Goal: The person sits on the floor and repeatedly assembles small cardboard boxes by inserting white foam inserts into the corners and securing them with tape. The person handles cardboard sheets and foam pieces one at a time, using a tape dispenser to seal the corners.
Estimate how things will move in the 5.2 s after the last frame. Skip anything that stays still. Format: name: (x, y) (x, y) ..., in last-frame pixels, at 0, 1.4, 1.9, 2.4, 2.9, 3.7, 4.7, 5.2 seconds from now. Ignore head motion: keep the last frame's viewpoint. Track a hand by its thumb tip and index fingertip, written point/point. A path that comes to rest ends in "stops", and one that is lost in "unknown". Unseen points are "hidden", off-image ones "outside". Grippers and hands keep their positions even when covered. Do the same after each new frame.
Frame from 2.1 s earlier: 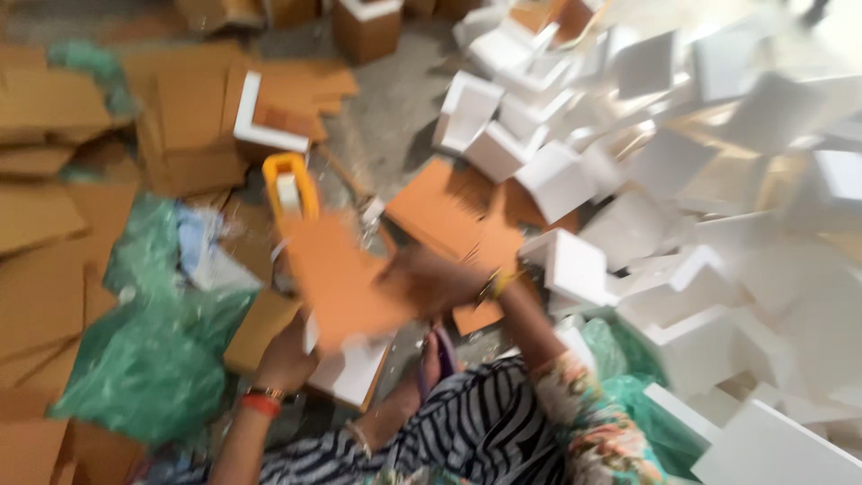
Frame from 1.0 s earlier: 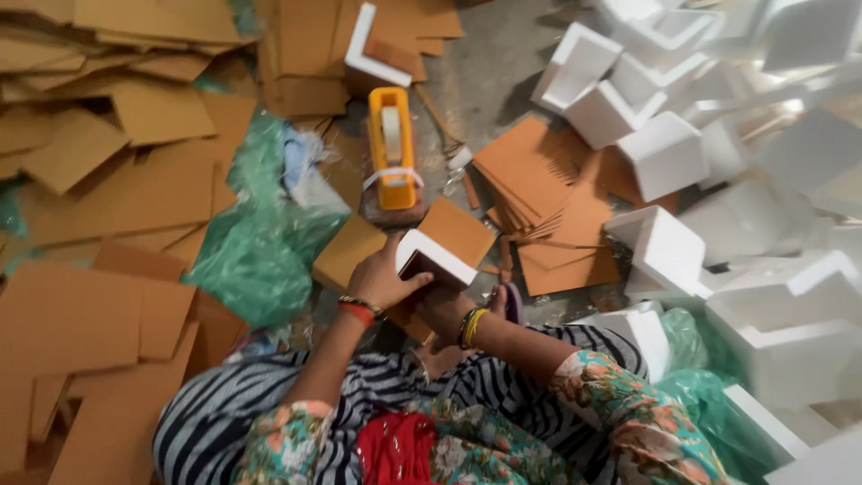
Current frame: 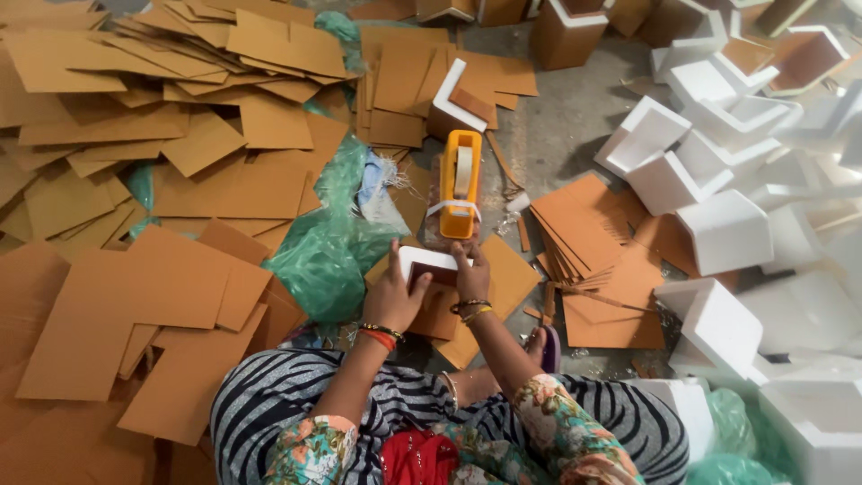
white foam corner piece: (428, 261) (440, 270) (452, 300) (420, 282) (448, 274) (462, 269) (421, 285) (448, 285)
orange L-shaped cardboard sheet: (434, 303) (435, 312) (442, 322) (436, 312) (439, 317) (448, 313) (431, 318) (438, 324)
tan L-shaped cardboard sheet: (391, 267) (432, 260) (458, 273) (423, 259) (443, 263) (463, 258) (429, 264) (450, 273)
left hand: (426, 279)/(398, 243) (416, 280)/(431, 257) (416, 290)/(432, 269) (414, 269)/(409, 243) (442, 282)/(448, 257) (446, 275)/(458, 254) (415, 269)/(410, 246) (445, 284)/(450, 269)
right hand: (458, 250)/(455, 259) (463, 241)/(459, 244) (486, 267)/(479, 263) (452, 286)/(448, 255) (466, 202)/(469, 210) (474, 232)/(467, 237) (456, 294)/(458, 265) (460, 205)/(461, 213)

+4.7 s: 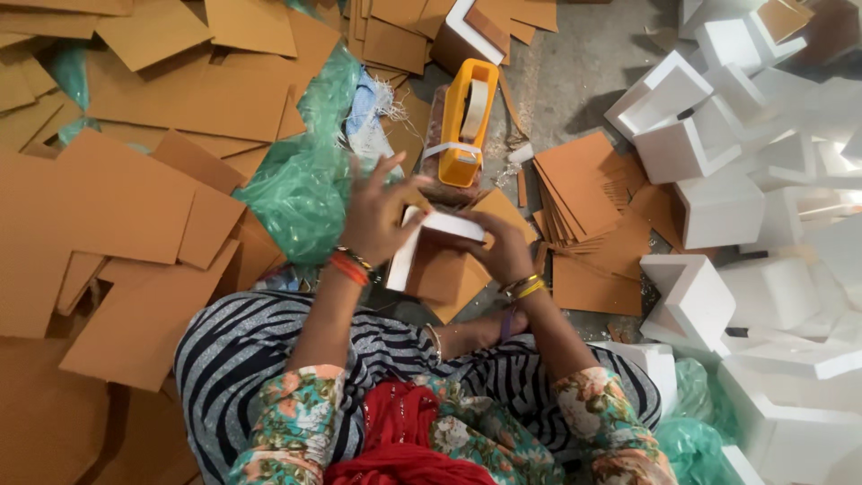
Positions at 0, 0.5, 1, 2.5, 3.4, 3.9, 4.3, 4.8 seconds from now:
white foam corner piece: (428, 230) (455, 232) (454, 226) (438, 240) (426, 215) (432, 223) (433, 221) (479, 252)
tan L-shaped cardboard sheet: (434, 206) (451, 219) (452, 211) (449, 213) (458, 240) (466, 251) (466, 245) (503, 266)
left hand: (429, 213)/(426, 186) (452, 231)/(459, 216) (451, 238)/(458, 210) (439, 237)/(382, 162) (435, 216)/(432, 193) (454, 228)/(439, 200) (457, 236)/(441, 199) (491, 319)/(492, 277)
right hand: (461, 243)/(467, 212) (476, 144)/(474, 153) (462, 246)/(480, 245) (481, 242)/(478, 212) (464, 169)/(469, 176) (466, 194)/(477, 196) (466, 179)/(468, 184) (497, 256)/(521, 210)

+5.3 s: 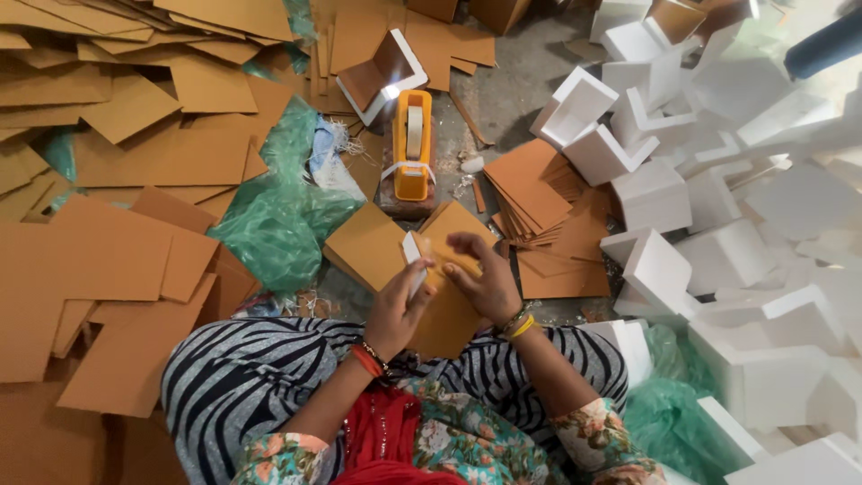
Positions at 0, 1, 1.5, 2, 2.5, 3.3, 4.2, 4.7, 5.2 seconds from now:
white foam corner piece: (415, 263) (428, 283) (434, 281) (402, 267) (497, 379) hidden hidden hidden hidden
tan L-shaped cardboard sheet: (444, 303) (447, 307) (454, 318) (428, 317) (548, 394) hidden hidden hidden hidden
white foam corner piece: (649, 267) (649, 267) (649, 267) (649, 267) (649, 267) (633, 258) (425, 266) (411, 271) (414, 264)
left hand: (434, 290)/(429, 262) (437, 345)/(433, 266) (439, 328)/(447, 281) (416, 278)/(414, 259) (415, 339)/(441, 283) (405, 279)/(415, 270) (358, 247)/(342, 223) (425, 261)/(402, 224) (389, 261)/(399, 216)
right hand: (446, 267)/(453, 236) (444, 307)/(437, 237) (447, 260)/(450, 233) (416, 298)/(424, 257) (517, 329)/(498, 319) (622, 293)/(658, 245) (440, 243)/(434, 202) (417, 245)/(417, 201) (518, 230)/(531, 195)

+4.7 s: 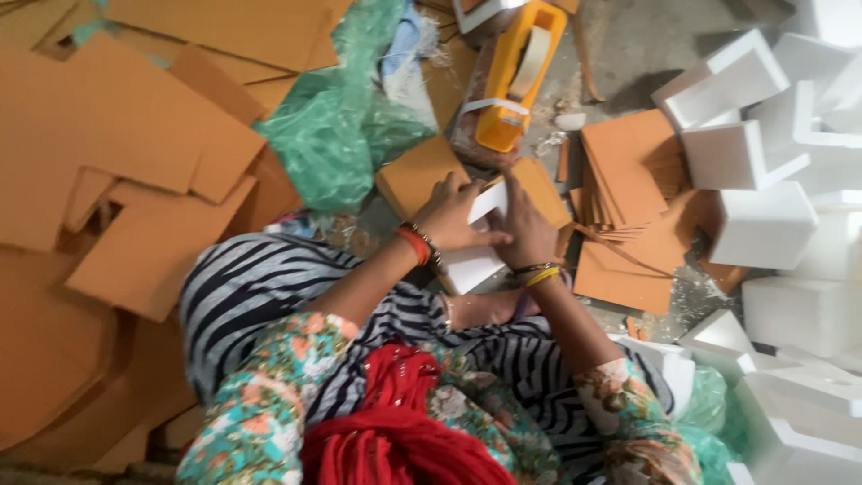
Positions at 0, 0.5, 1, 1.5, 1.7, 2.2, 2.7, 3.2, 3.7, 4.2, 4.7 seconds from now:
white foam corner piece: (478, 240) (473, 237) (466, 231) (452, 251) (484, 199) (498, 221) (464, 221) (458, 182) (463, 180) (472, 185) (475, 176)
orange L-shaped cardboard sheet: (630, 164) (629, 167) (593, 168) (516, 207) (476, 255) (480, 250) (462, 257) (455, 236) (466, 219) (457, 233) (463, 226)
tan L-shaped cardboard sheet: (451, 189) (451, 189) (451, 189) (451, 189) (451, 189) (451, 189) (491, 195) (455, 166) (465, 167) (470, 170) (477, 162)
left hand: (496, 233)/(479, 183) (456, 222)/(482, 175) (456, 215)/(472, 173) (468, 205)/(463, 191) (474, 207)/(472, 184) (480, 224)/(488, 177) (438, 223)/(454, 174) (464, 195)/(453, 155) (469, 189)/(457, 156) (465, 196)/(460, 159) (465, 189)/(459, 152)
right hand: (491, 213)/(507, 163) (598, 217)/(626, 181) (601, 248)/(606, 180) (507, 255)/(501, 209) (489, 311)/(473, 271) (456, 294)/(457, 261) (561, 191)/(550, 189) (482, 177)/(489, 176) (422, 256)/(430, 234) (521, 115)/(526, 123) (495, 197)/(499, 217)

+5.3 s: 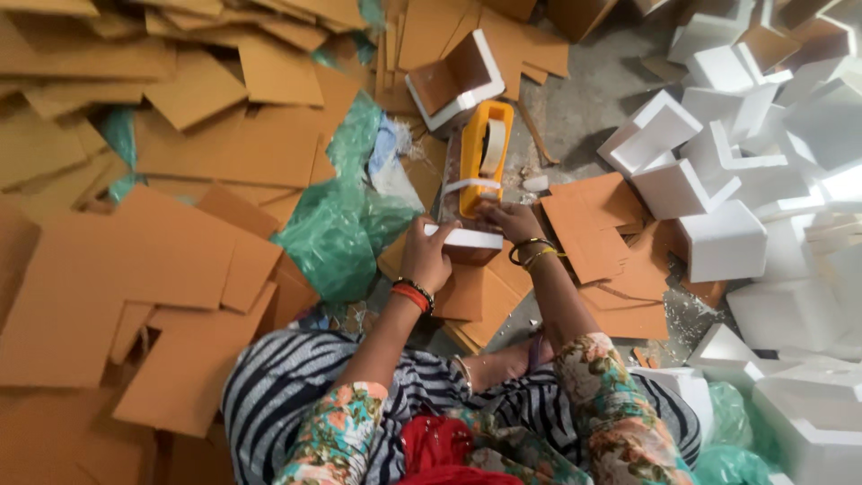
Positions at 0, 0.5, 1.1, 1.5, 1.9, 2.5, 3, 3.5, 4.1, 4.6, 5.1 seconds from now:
white foam corner piece: (463, 238) (484, 276) (445, 250) (471, 244) (473, 237) (476, 241) (498, 281) (462, 229) (468, 226) (472, 232) (477, 236)
orange L-shaped cardboard sheet: (461, 286) (469, 301) (458, 285) (459, 286) (461, 284) (462, 283) (476, 307) (450, 275) (460, 273) (460, 281) (463, 281)
tan L-shaped cardboard sheet: (461, 225) (491, 253) (464, 225) (468, 231) (467, 225) (475, 229) (492, 255) (467, 215) (464, 211) (471, 219) (476, 221)
left hand: (440, 253)/(457, 224) (458, 273)/(490, 261) (433, 229)/(429, 212) (460, 253)/(469, 229) (461, 247)/(471, 224) (461, 251)/(476, 228) (483, 272)/(505, 265) (459, 225)/(459, 207) (466, 234)/(469, 214) (468, 242)/(473, 221) (464, 249)/(478, 223)
right hand: (487, 208)/(480, 211) (498, 260)/(491, 249) (478, 262)/(478, 234) (495, 178)/(500, 181) (484, 244)/(488, 260) (486, 202)/(481, 212) (517, 257)/(503, 245) (480, 248)/(483, 223) (495, 237)/(488, 251) (471, 258)/(487, 217) (489, 211)/(480, 209)

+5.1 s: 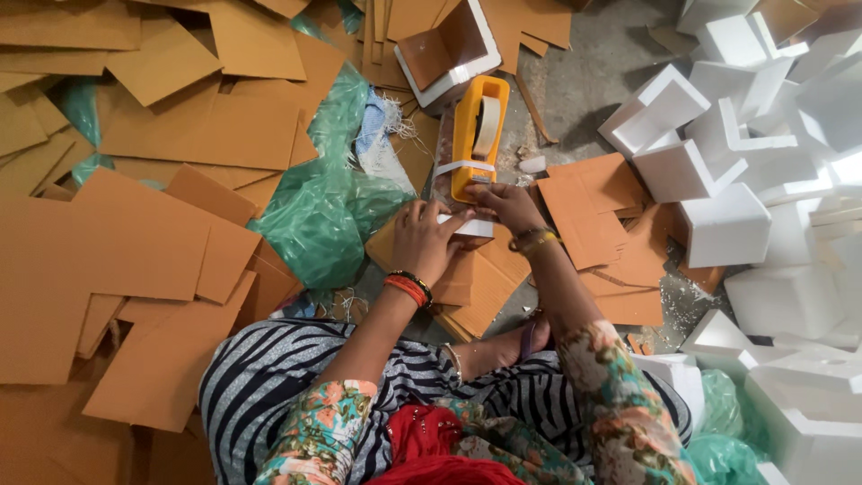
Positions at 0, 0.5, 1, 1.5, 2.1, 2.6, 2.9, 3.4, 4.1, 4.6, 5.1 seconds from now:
white foam corner piece: (467, 226) (483, 261) (438, 227) (442, 226) (461, 231) (457, 239) (493, 266) (562, 424) hidden hidden hidden
orange L-shaped cardboard sheet: (455, 273) (478, 292) hidden hidden hidden hidden hidden hidden hidden hidden hidden
tan L-shaped cardboard sheet: (463, 214) (488, 238) (472, 260) (476, 259) (493, 271) (491, 273) (514, 305) (628, 453) hidden hidden hidden
white foam corner piece: (726, 226) (726, 226) (726, 226) (726, 226) (726, 226) (726, 226) (726, 226) (726, 226) (727, 193) (700, 205) (708, 204)
left hand: (455, 240)/(469, 213) (468, 260)/(484, 241) (467, 241)/(442, 193) (465, 226)/(450, 204) (484, 234)/(469, 210) (495, 265)/(468, 218) (507, 332)/(500, 250) (482, 294)/(494, 257) (454, 270)/(451, 265) (451, 286)/(449, 275) (447, 285)/(445, 276)
right hand: (481, 196)/(472, 194) (518, 221)/(498, 220) (506, 220)/(501, 216) (480, 172)/(487, 174) (492, 219)/(511, 215) (490, 187)/(485, 199) (523, 281)/(520, 247) (618, 286)/(597, 273) (728, 202)/(748, 195) (616, 226)/(638, 224) (697, 229)/(694, 244)

